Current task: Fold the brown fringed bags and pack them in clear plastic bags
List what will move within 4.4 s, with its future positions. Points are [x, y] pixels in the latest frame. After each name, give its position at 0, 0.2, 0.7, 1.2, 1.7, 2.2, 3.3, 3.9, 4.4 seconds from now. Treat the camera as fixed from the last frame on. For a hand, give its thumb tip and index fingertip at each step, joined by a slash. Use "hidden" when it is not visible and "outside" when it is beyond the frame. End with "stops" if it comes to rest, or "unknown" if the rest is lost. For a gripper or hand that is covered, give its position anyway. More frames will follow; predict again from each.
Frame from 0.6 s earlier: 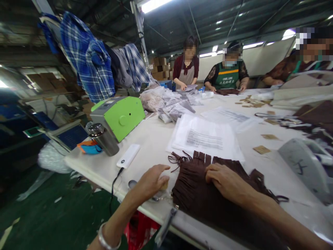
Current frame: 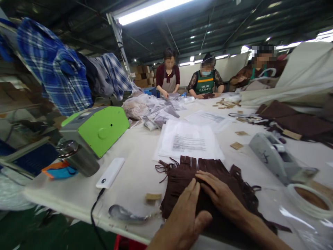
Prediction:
brown fringed bag: [208, 197] [205, 196] [210, 199] [211, 198] [209, 195] [210, 198] [206, 188] [202, 193] [200, 194]
left hand: [201, 211]/[193, 182] [164, 180]/[167, 182] [183, 175]/[184, 165] [179, 211]/[176, 181] [219, 198]/[207, 172] [231, 224]/[231, 195] [223, 188]/[218, 171] [229, 192]/[223, 173] [216, 179]/[212, 165]
right hand: [204, 185]/[196, 177] [208, 188]/[202, 182] [209, 189]/[201, 183] [209, 189]/[201, 182] [209, 190]/[201, 181] [297, 196]/[274, 191] unknown

